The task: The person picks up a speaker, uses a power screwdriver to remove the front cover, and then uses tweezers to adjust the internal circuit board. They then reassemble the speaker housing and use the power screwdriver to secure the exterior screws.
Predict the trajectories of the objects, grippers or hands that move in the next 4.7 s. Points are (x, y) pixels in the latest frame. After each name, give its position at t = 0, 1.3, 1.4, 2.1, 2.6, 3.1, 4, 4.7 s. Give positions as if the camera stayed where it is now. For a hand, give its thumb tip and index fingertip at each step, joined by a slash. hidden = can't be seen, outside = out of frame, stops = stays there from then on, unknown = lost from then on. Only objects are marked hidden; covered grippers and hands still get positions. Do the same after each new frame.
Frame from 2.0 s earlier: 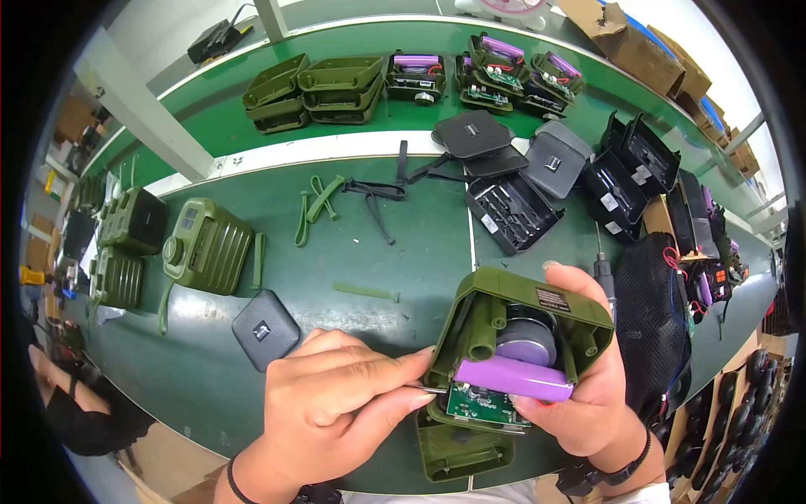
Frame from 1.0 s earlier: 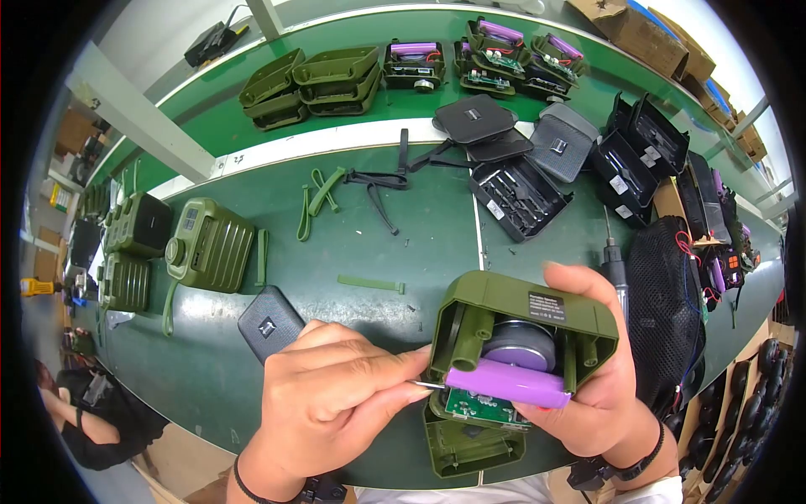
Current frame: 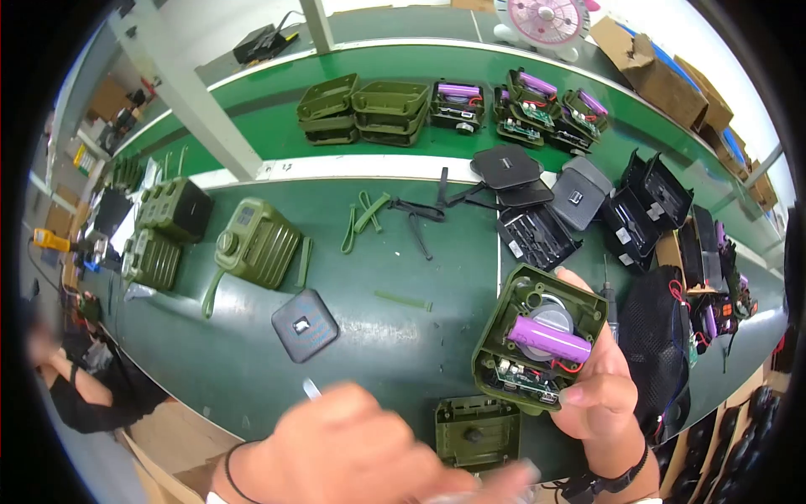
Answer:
open green speaker body with purple battery: (539, 340) (566, 318) (566, 316) (564, 317) (549, 339) (546, 341) (551, 325) (543, 341)
metal tweezers: (315, 393) (367, 398) (367, 398) (367, 398) (393, 340) (395, 380) hidden (456, 320)
left hand: (467, 471)/(441, 428) (366, 371)/(418, 315) (347, 354)/(396, 310) (354, 369)/(359, 354) (444, 369)/(423, 338) (459, 367)/(439, 349) (468, 412)/(468, 399) (480, 348)/(470, 348)
right hand: (569, 403)/(557, 270) (567, 360)/(569, 283) (566, 362)/(572, 282) (573, 361)/(566, 292) (525, 409)/(576, 281) (517, 408)/(575, 276) (526, 376)/(544, 302) (535, 410)/(561, 304)

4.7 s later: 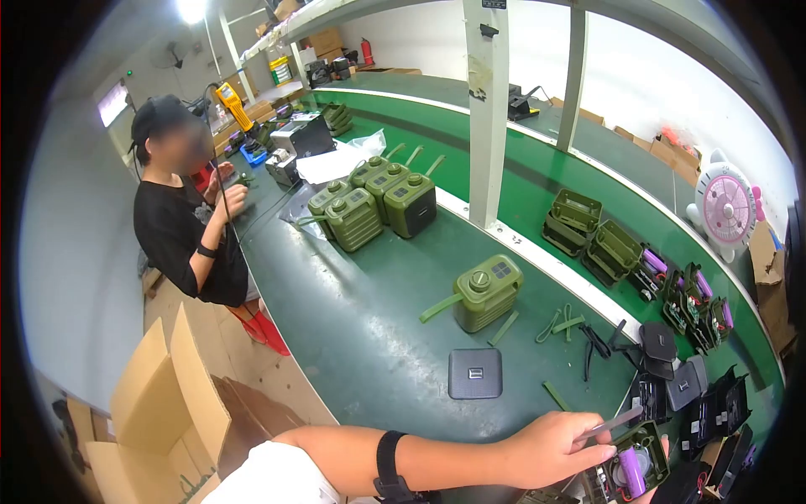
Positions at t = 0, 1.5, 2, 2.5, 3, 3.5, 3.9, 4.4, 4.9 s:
open green speaker body with purple battery: (632, 465) (615, 467) (609, 480) (641, 460) (638, 465) (635, 469) (636, 468) (636, 464) (645, 461)
metal tweezers: (602, 428) (596, 426) (596, 453) (591, 420) (594, 477) (592, 479) (592, 474) (592, 472) (588, 468)
left hand: (610, 451)/(593, 451) (611, 440)/(583, 453) (608, 464)/(581, 466) (590, 418)/(572, 426) (597, 474)/(580, 486) (600, 470)/(579, 489) (601, 468)/(577, 489) (598, 465)/(577, 492) (588, 475)/(574, 471)
right hand: (607, 503)/(650, 449) (671, 485)/(613, 455) (633, 499)/(598, 480) (634, 484)/(641, 441) (613, 493)/(638, 450) outside/(619, 466) (601, 503)/(615, 474) (605, 493)/(618, 463) (623, 486)/(631, 454)

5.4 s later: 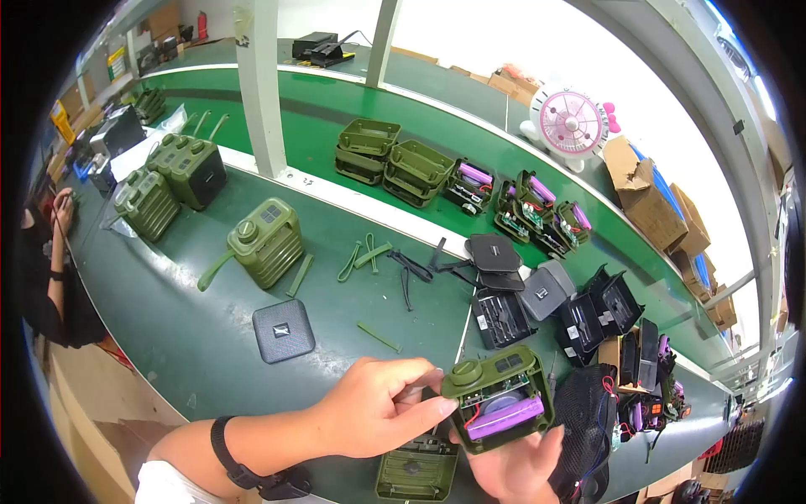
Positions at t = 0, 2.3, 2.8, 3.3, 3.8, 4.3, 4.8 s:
open green speaker body with purple battery: (497, 398) (463, 454) (459, 454) stops
left hand: (445, 404)/(432, 392) (455, 447)/(442, 438) (444, 460)/(436, 433) (435, 461)/(437, 431) (441, 460)/(435, 433) (436, 446)/(434, 420) (438, 451)/(434, 423)
right hand: (555, 427)/(497, 383) (457, 458)/(452, 436) (451, 479)/(445, 418) (443, 474)/(444, 406) (443, 478)/(457, 408) (445, 473)/(443, 409) (447, 472)/(444, 413)

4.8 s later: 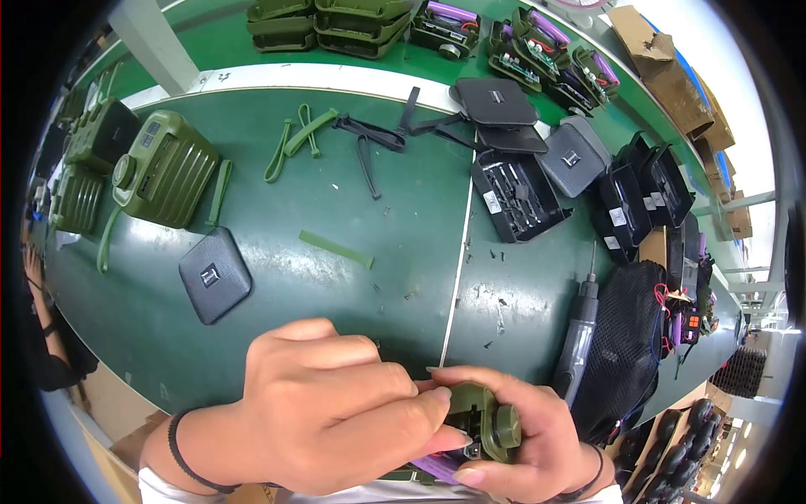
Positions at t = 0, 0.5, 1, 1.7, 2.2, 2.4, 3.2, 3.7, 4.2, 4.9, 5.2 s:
open green speaker body with purple battery: (469, 432) (463, 425) (479, 428) (470, 423) (464, 425) (463, 422) (538, 490) (491, 480) (451, 452) (442, 453) (424, 446)
metal tweezers: hidden (464, 425) hidden hidden (454, 433) (456, 429) (397, 406) (334, 449) (354, 436) (378, 420) (387, 413)
green speaker cover: (405, 472) (405, 472) (405, 472) (405, 472) (405, 472) (405, 472) (415, 425) (395, 444) outside outside outside
left hand: (439, 440)/(425, 405) (439, 419)/(419, 392) (433, 437)/(437, 394) (425, 429)/(422, 390) (434, 430)/(422, 391) (434, 423)/(425, 390) (381, 474)/(409, 366) (364, 477)/(364, 419) unknown
right hand: (453, 472)/(444, 372) (440, 462)/(436, 364) (455, 476)/(441, 361) (451, 471)/(443, 359) (436, 463)/(443, 363) (444, 458)/(449, 369) (558, 502)/(546, 441) (486, 498)/(484, 432) (457, 458)/(465, 390) (415, 474)/(434, 391) (394, 484)/(437, 377)

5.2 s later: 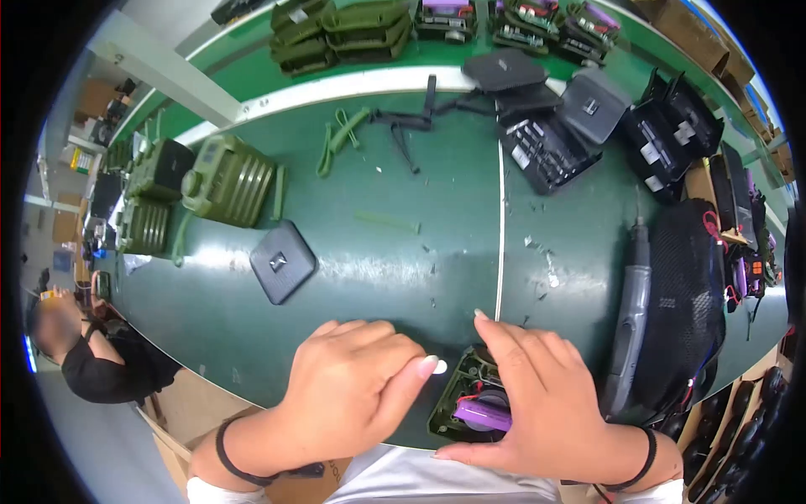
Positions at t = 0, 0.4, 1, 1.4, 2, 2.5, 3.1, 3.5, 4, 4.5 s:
open green speaker body with purple battery: (476, 401) (482, 393) (481, 392) (481, 396) (478, 393) (485, 392) (484, 397) (487, 402) (508, 403) (520, 401)
metal tweezers: (438, 367) (470, 379) (443, 365) (424, 354) (330, 393) (396, 433) (372, 432) (376, 392) (364, 319) (369, 326)
left hand: (424, 366)/(411, 373) (457, 370)/(428, 379) (462, 369)/(433, 376) (427, 351)/(424, 362) (405, 373)/(385, 361) (463, 386)/(440, 372) (458, 386)/(469, 374) (458, 381)/(459, 377) (379, 366)/(375, 351) (540, 444)/(547, 352)
right hand: (447, 447)/(485, 325) (463, 426)/(478, 330) (472, 421)/(488, 329) (471, 424)/(489, 337) (466, 417)/(479, 348) (478, 417)/(478, 346) (474, 417)/(489, 340) (477, 421)/(491, 342) (490, 452)/(527, 319) (593, 416)/(626, 329)

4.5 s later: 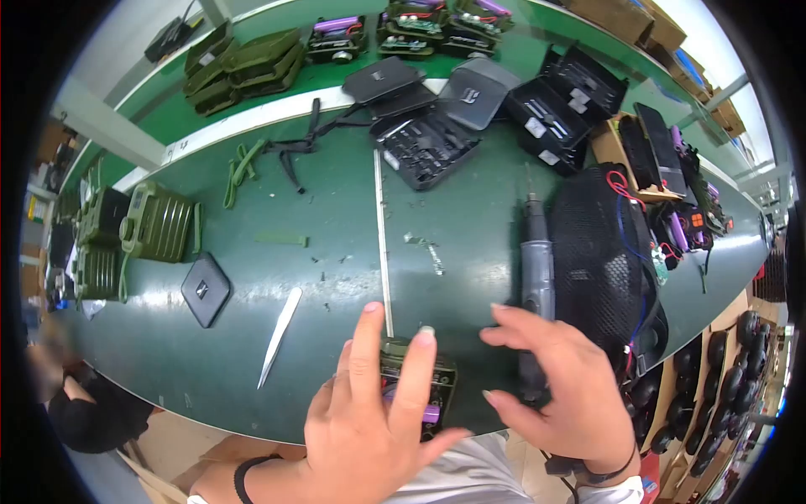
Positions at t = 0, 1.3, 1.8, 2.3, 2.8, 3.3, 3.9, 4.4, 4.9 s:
open green speaker body with purple battery: (413, 388) (353, 60) (344, 16) (343, 24) stops
metal tweezers: (280, 335) (280, 335) (280, 335) (280, 335) (297, 336) (293, 347) (287, 365) (217, 399) hidden
assembled green speaker with strap: (157, 223) (157, 223) (157, 223) (157, 223) (157, 223) (157, 223) (157, 223) (133, 227) hidden
left hand: (458, 431)/(416, 337) (343, 124)/(331, 10) (325, 40)/outside (298, 24)/outside (290, 359)/(273, 355) (376, 344)/(366, 332) (297, 348)/(272, 312) (120, 277)/(74, 243) unknown
right hand: (500, 397)/(504, 305) (309, 70)/(339, 49) (726, 352)/(710, 310) (454, 296)/(475, 245) (441, 304)/(459, 263) (471, 346)/(469, 299) (449, 494)/(429, 432) (264, 476)/(244, 308) unknown

